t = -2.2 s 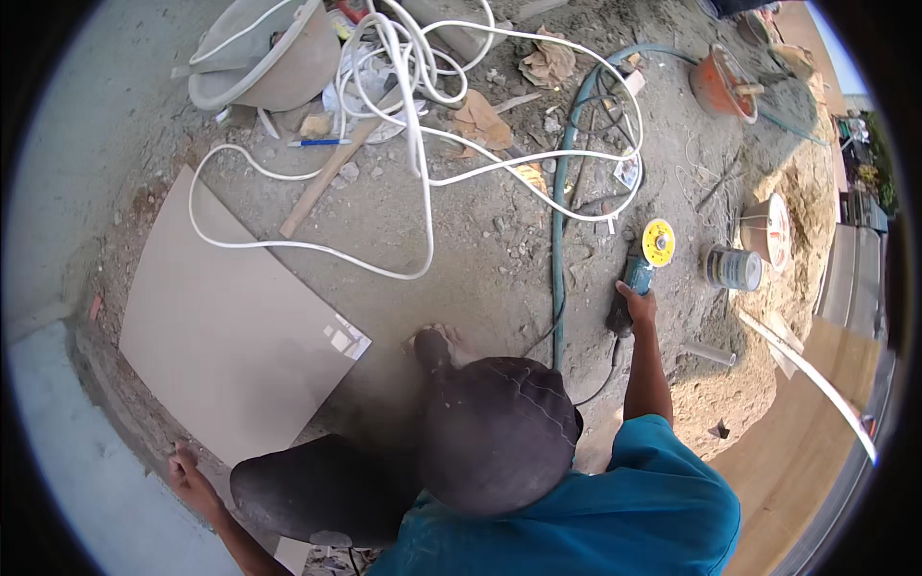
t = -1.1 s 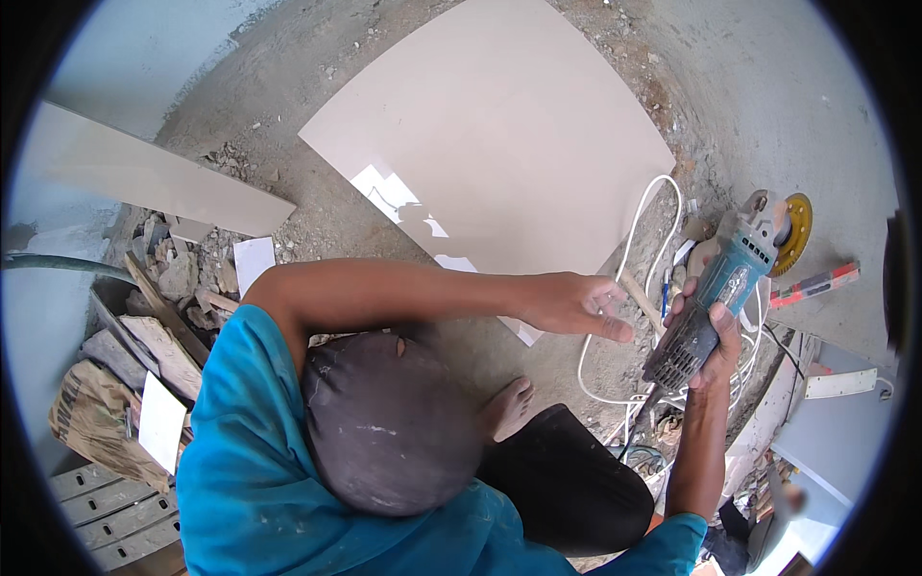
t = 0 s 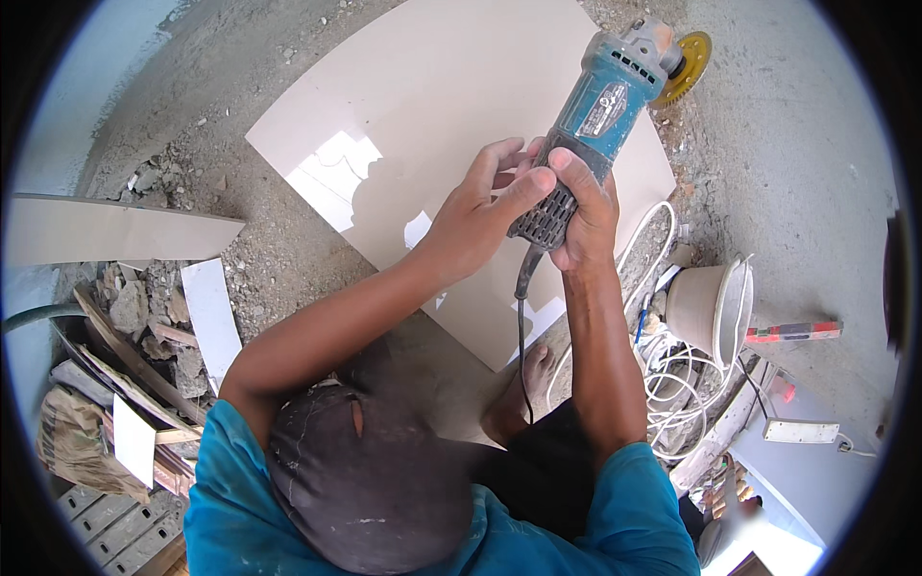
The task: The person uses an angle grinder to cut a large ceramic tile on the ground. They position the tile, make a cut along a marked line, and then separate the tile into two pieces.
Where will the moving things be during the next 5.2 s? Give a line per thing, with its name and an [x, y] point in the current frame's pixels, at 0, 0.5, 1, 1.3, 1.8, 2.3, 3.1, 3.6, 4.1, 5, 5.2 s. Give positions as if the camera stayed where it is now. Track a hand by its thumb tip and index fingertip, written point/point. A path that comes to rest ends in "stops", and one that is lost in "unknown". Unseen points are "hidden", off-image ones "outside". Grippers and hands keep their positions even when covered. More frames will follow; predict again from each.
teal angle grinder with yellow disc: [601, 127] [596, 97] [610, 94] [630, 121] [534, 104] [266, 200] [283, 129] [259, 159] [263, 155] [515, 103] [558, 117]
left hand: [543, 169]/[526, 159] [540, 191]/[494, 179] [539, 193]/[487, 172] [576, 200]/[538, 186] [446, 160]/[432, 177] [271, 176]/[272, 173] [290, 105]/[280, 112] [262, 133]/[255, 137] [265, 135]/[259, 139] [483, 240]/[453, 183] [508, 233]/[485, 193]
right hand: [561, 151]/[548, 140] [553, 100]/[540, 95] [563, 105]/[554, 61] [589, 121]/[589, 106] [490, 149]/[513, 120] [308, 269]/[322, 195] [313, 190]/[330, 134] [292, 217]/[307, 158] [298, 217]/[310, 155] [480, 140]/[491, 113] [523, 145]/[530, 126]

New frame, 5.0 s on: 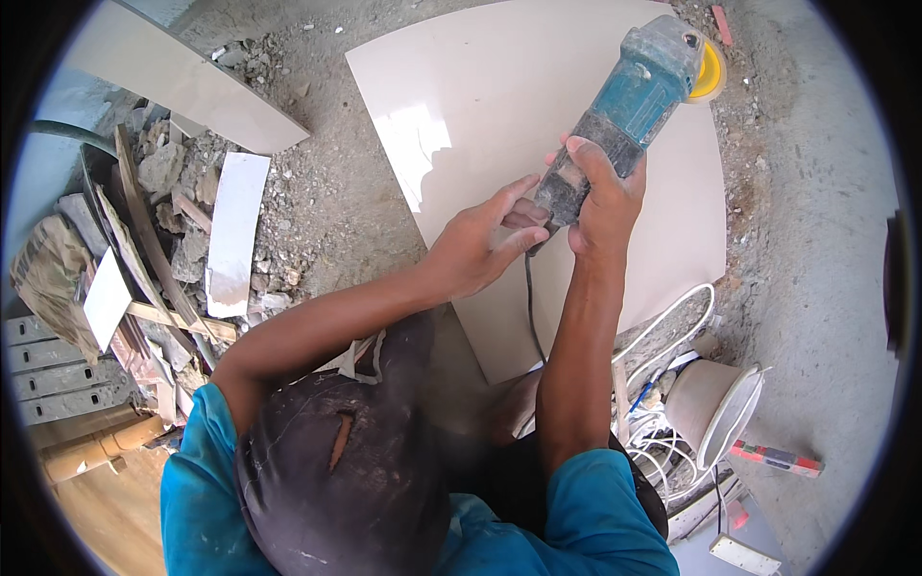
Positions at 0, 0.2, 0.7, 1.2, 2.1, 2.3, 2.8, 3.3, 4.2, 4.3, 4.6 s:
teal angle grinder with yellow disc: [622, 122] [660, 157] [682, 196] [680, 202] [675, 200] [676, 202] [679, 198] [745, 237] [724, 322] [722, 310] [736, 332]
left hand: [542, 242]/[534, 175] [568, 245]/[560, 197] [592, 265]/[583, 226] [594, 266]/[585, 230] [587, 262]/[578, 238] [588, 263]/[579, 239] [577, 260]/[571, 229] [500, 234]/[497, 214] [469, 198]/[466, 182] [469, 197]/[465, 179] [474, 181]/[469, 158]
right hand: [579, 141]/[595, 123] [616, 164]/[625, 152] [639, 191]/[642, 181] [639, 196]/[643, 186] [629, 196]/[636, 185] [630, 197]/[636, 186] [624, 200]/[637, 188] [693, 224]/[706, 230] [691, 299]/[710, 331] [690, 295]/[709, 329] [709, 289]/[726, 325]

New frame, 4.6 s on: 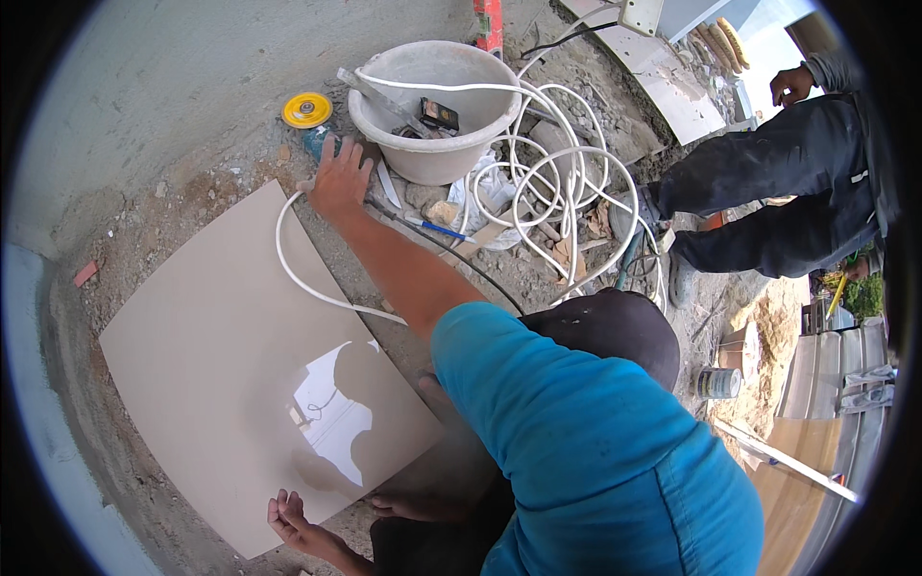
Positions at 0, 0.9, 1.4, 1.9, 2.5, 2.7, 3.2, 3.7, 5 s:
teal angle grinder with yellow disc: [320, 143] [330, 159] stops
left hand: [279, 506]/[272, 498] [264, 518]/[259, 509] [293, 512]/[284, 530] [310, 483]/[283, 488] [317, 485]/[280, 482] [317, 484]/[280, 481] [311, 485]/[276, 481] [312, 486]/[275, 486] [301, 497]/[276, 497]
right hand: [298, 187]/[332, 138] [162, 249]/[157, 217] [463, 480]/[417, 404] [456, 451]/[402, 393] [461, 462]/[406, 392] [480, 452]/[416, 388] [503, 432]/[433, 378] [525, 425]/[452, 385] [369, 265]/[371, 220]

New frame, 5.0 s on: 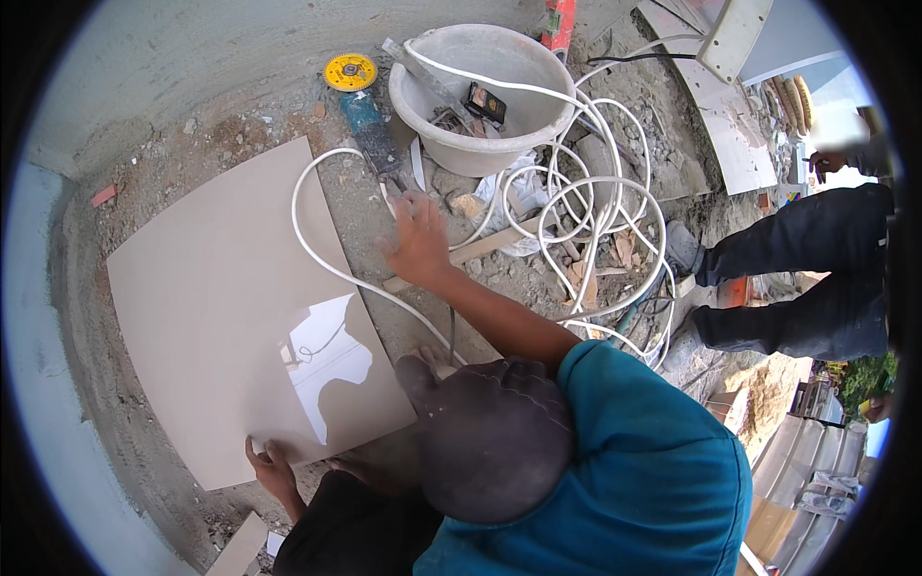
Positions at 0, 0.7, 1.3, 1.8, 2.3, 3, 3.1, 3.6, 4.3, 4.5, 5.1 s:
teal angle grinder with yellow disc: [366, 121] [366, 121] [366, 121] [366, 121] [366, 121] [366, 121] [366, 121] [381, 107] [147, 390] [146, 418] [171, 423]
left hand: [269, 443]/[246, 437] [267, 446]/[254, 445] [237, 452]/[228, 452] [189, 449]/[188, 454] [184, 435]/[192, 441] [179, 437]/[181, 439] [180, 440]/[185, 442] [186, 490]/[189, 486] [233, 430]/[231, 401] [214, 448]/[222, 426] [236, 451]/[248, 442]
right hand: [382, 242]/[394, 198] [384, 251]/[395, 209] [397, 216]/[400, 179] [402, 223]/[396, 193] [406, 233]/[399, 205] [409, 239]/[399, 210] [399, 226]/[389, 194] [373, 140]/[406, 109] [182, 423]/[159, 387] [173, 449]/[159, 422] [198, 453]/[180, 424]

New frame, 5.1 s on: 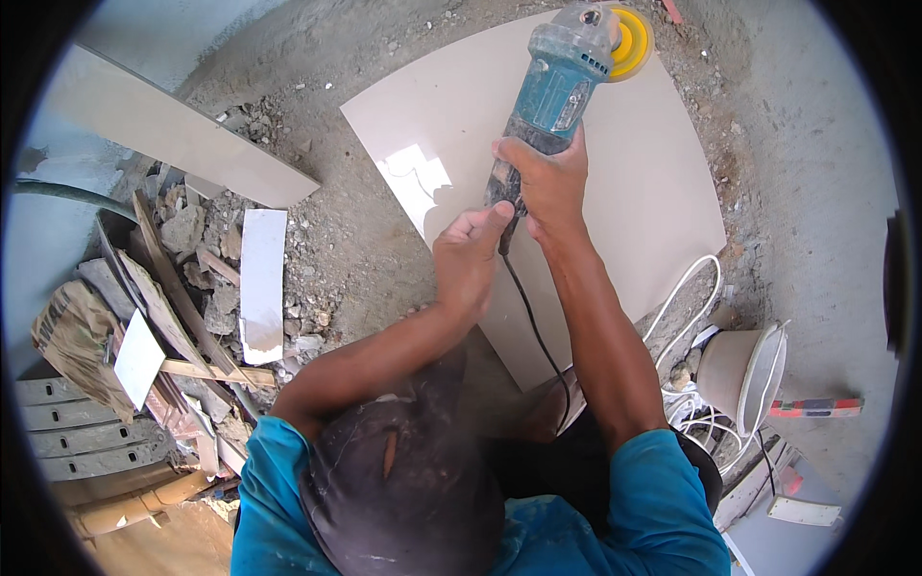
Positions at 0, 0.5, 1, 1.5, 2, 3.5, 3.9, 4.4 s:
teal angle grinder with yellow disc: [549, 109] [387, 108] [398, 105] [393, 98] [396, 104] [393, 109] [398, 114] [405, 120]
left hand: [501, 204]/[501, 214] [412, 94]/[403, 102] [419, 94]/[411, 98] [413, 92]/[405, 97] [405, 88]/[392, 98] [401, 83]/[390, 94] [405, 87]/[393, 94] [409, 94]/[403, 99]
right hand: [500, 142]/[529, 114] [396, 179]/[428, 125] [399, 164]/[434, 120] [398, 161]/[430, 121] [398, 158]/[430, 120] [395, 151]/[426, 120] [400, 158]/[429, 127] [407, 170]/[433, 135]

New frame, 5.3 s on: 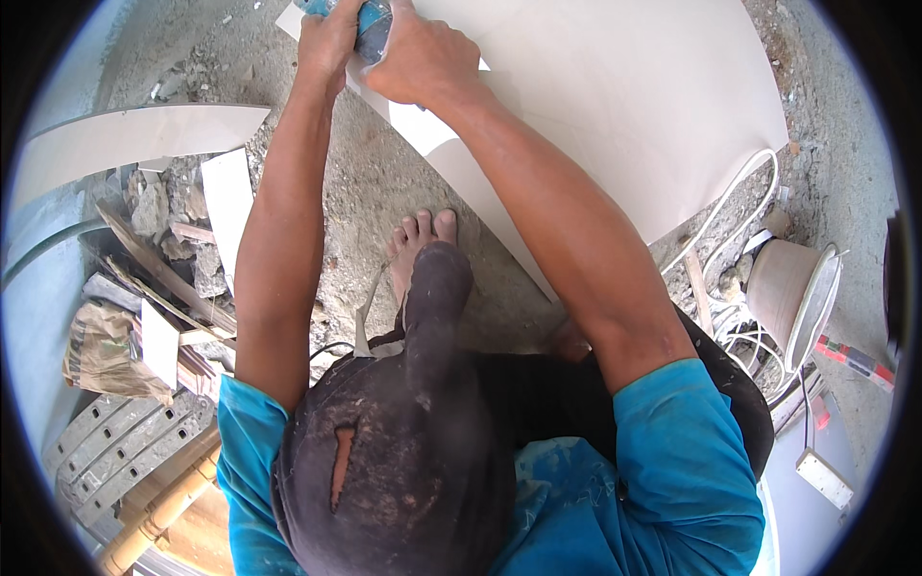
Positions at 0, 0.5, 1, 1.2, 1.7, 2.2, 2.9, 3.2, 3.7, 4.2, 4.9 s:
teal angle grinder with yellow disc: [364, 19] [375, 27] [385, 37] [390, 42] [402, 55] [410, 63] [423, 74] [431, 80] [440, 89] [448, 94] [456, 104]
left hand: outside outside/[367, 3] [378, 2]/[377, 8] [382, 4]/[380, 12] [392, 10]/[387, 18] [398, 16]/[395, 21] [415, 28]/[409, 33] [421, 33]/[416, 37] [431, 41]/[424, 45] [437, 50]/[432, 54] [453, 62]/[444, 64]
right hand: [378, 71]/[403, 24] [382, 61]/[413, 21] [394, 69]/[423, 26] [397, 73]/[425, 29] [408, 82]/[438, 38] [418, 87]/[446, 44] [431, 102]/[456, 59] [434, 108]/[460, 64] [443, 121]/[467, 77] [451, 129]/[474, 87] [460, 141]/[486, 95]

